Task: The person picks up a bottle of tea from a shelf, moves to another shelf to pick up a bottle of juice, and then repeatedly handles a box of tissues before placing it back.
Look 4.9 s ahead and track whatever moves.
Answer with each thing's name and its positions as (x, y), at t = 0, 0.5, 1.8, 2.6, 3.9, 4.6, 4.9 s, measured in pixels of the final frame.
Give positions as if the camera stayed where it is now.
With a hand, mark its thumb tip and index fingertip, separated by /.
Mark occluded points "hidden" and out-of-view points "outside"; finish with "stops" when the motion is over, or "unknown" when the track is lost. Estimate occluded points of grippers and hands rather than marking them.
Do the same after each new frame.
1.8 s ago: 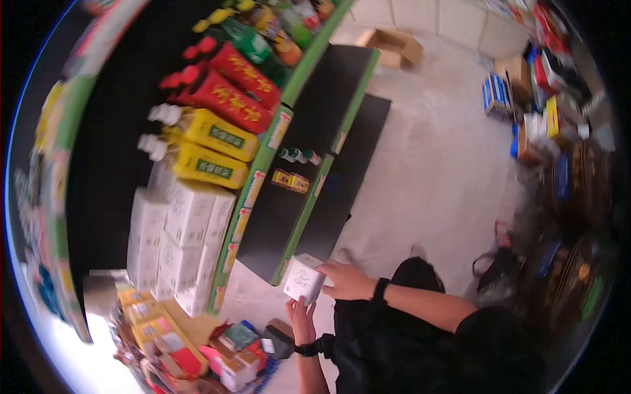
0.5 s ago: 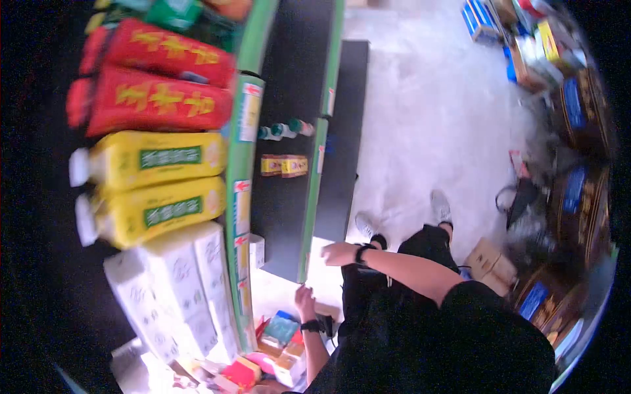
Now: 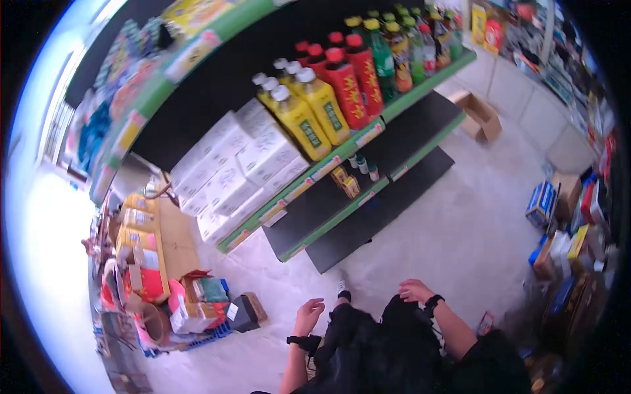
white tissue pack: (230, 190) (230, 190) (223, 230) (284, 236) hidden hidden hidden
white tissue pack: (268, 158) (268, 158) (268, 158) (268, 158) (269, 155) (286, 263) (291, 251)
left hand: (322, 306)/(322, 301) (282, 284)/(279, 273) (219, 268)/(201, 256) (282, 246)/(274, 240) (255, 185)/(237, 170) (274, 287)/(263, 271) (285, 268)/(274, 257)
right hand: (402, 288)/(400, 285) (394, 277)/(390, 272) (244, 255)/(233, 223) (288, 238)/(288, 222) (283, 169)/(284, 139) (303, 263)/(300, 254) (301, 249)/(302, 244)

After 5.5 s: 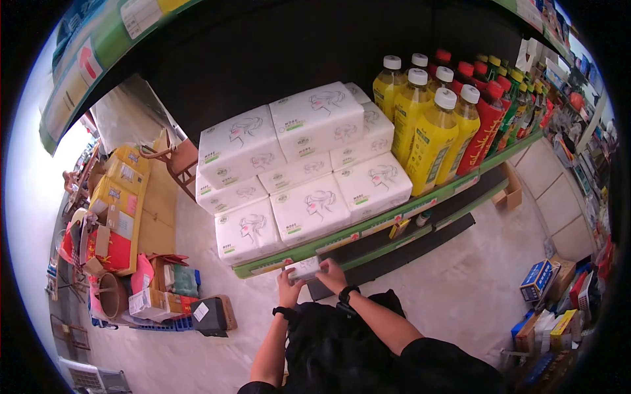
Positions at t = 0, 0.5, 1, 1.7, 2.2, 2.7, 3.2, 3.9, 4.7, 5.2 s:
white tissue pack: (304, 268) (301, 270) (336, 320) (364, 329) (359, 321) (328, 328) (292, 334) (266, 344) stops
left hand: (303, 281)/(294, 269) (304, 289)/(293, 273) (336, 337)/(327, 324) (377, 348)/(364, 338) (365, 340)/(354, 331) (314, 342)/(299, 326) (255, 346)/(253, 335) (238, 350)/(236, 337) stops
right hand: (316, 273)/(321, 265) (311, 284)/(315, 274) (345, 314)/(345, 308) (375, 322)/(371, 316) (374, 313)/(370, 303) (334, 315)/(337, 320) (289, 322)/(293, 332) (254, 332)/(262, 341) (253, 335)/(260, 341) (262, 337)/(266, 341)

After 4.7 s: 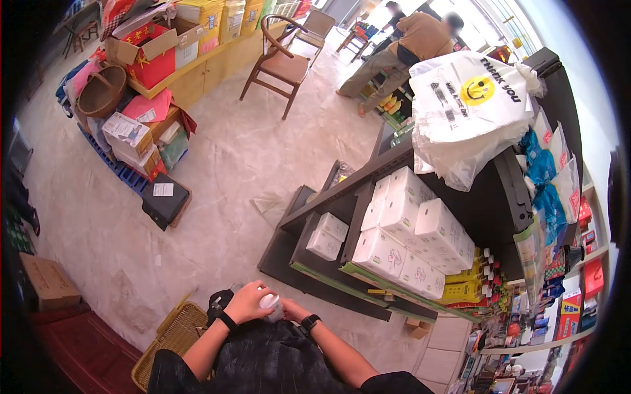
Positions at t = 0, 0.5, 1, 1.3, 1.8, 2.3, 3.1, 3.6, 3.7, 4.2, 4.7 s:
white tissue pack: (271, 306) (272, 307) (273, 311) (284, 316) (326, 322) (356, 292) hidden hidden hidden hidden hidden
left hand: (272, 308)/(275, 296) (273, 309)/(275, 297) (275, 313)/(277, 301) (287, 319)/(289, 307) (337, 333)/(336, 322) (352, 311)/(353, 298) (343, 279)/(348, 263) (349, 268)/(353, 252) (349, 268)/(353, 252) (277, 319)/(271, 312) (380, 319)/(379, 316)
right hand: (272, 296)/(264, 300) (272, 299)/(265, 301) (277, 301)/(269, 305) (289, 307)/(281, 310) (329, 317)/(324, 316) (358, 296)/(357, 290) (349, 270)/(358, 263) (352, 248)/(359, 240) (351, 249)/(357, 241) (342, 358)/(339, 360) (389, 331)/(389, 325)

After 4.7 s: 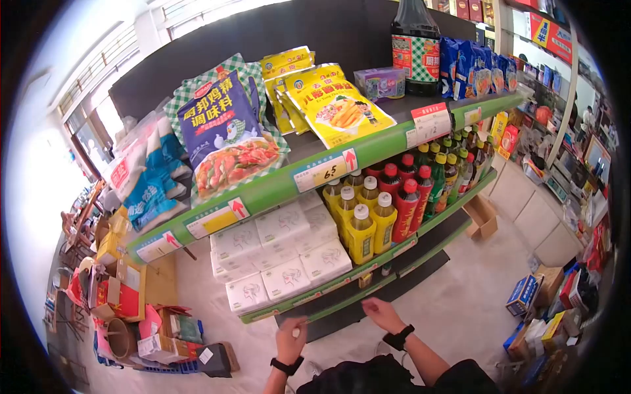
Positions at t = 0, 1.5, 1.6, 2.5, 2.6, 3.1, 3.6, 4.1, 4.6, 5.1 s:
white tissue pack: (246, 294) (245, 293) (245, 293) (289, 352) (296, 346) (318, 303) (311, 300) hidden hidden hidden
left hand: (304, 332)/(303, 330) (239, 310)/(229, 303) (236, 309)/(230, 305) (277, 357)/(275, 354) (285, 350)/(284, 348) (315, 317)/(310, 307) (312, 307)/(307, 300) (293, 350)/(296, 348) (284, 328)/(281, 318) (238, 271)/(213, 257)
right hand: (370, 317)/(368, 311) (263, 328)/(255, 311) (263, 328)/(255, 311) (303, 359)/(300, 351) (308, 353)/(306, 343) (324, 315)/(327, 300) (312, 306)/(313, 291) (355, 329)/(355, 331) (334, 315)/(329, 302) (300, 263)/(309, 227)

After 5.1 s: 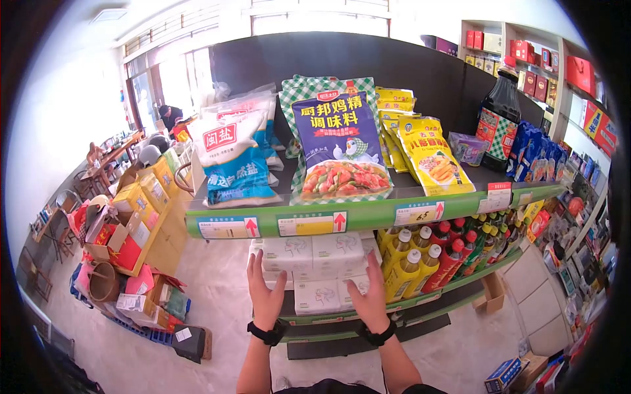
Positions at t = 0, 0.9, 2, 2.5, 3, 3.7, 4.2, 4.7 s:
white tissue pack: (288, 253) (264, 310) (292, 324) (280, 314) hidden hidden hidden hidden
white tissue pack: (338, 249) (338, 249) (338, 249) (338, 249) (338, 249) (338, 249) (335, 292) (333, 358)
left hand: (284, 275)/(263, 253) (252, 337)/(244, 325) (290, 329)/(282, 325) (277, 302)/(276, 296) (273, 362)/(273, 362) (323, 288)/(309, 262) (319, 337)/(305, 306) (317, 376)/(311, 357)
right hand: (349, 286)/(369, 256) (300, 354)/(297, 327) (305, 332)/(306, 326) (291, 310)/(298, 299) (325, 358)/(326, 356) (357, 296)/(370, 267) (363, 331)/(374, 298) (350, 357)/(353, 346)

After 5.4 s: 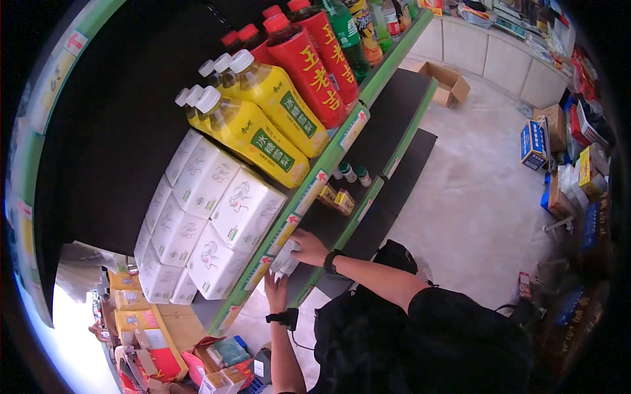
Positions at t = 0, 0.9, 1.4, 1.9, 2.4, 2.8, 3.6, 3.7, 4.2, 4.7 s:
white tissue pack: (216, 261) (216, 261) (216, 261) (216, 261) (216, 261) (210, 262) (312, 334) (320, 329) (276, 290) (272, 284)
left hand: (286, 278)/(266, 264) (289, 265)/(272, 254) (296, 303)/(293, 298) (324, 357)/(324, 354) (195, 296)/(190, 290) (202, 294)/(192, 287) (300, 356)/(286, 345) (308, 345)/(295, 335) (278, 310)/(269, 303) (269, 295)/(259, 287)
right hand: (293, 253)/(283, 238) (285, 254)/(277, 239) (316, 263)/(314, 255) (443, 272)/(446, 272) (240, 294)/(219, 265) (229, 304)/(206, 269) (316, 326)/(312, 320) (318, 315)/(319, 314) (284, 296)/(280, 287) (270, 288)/(266, 276)

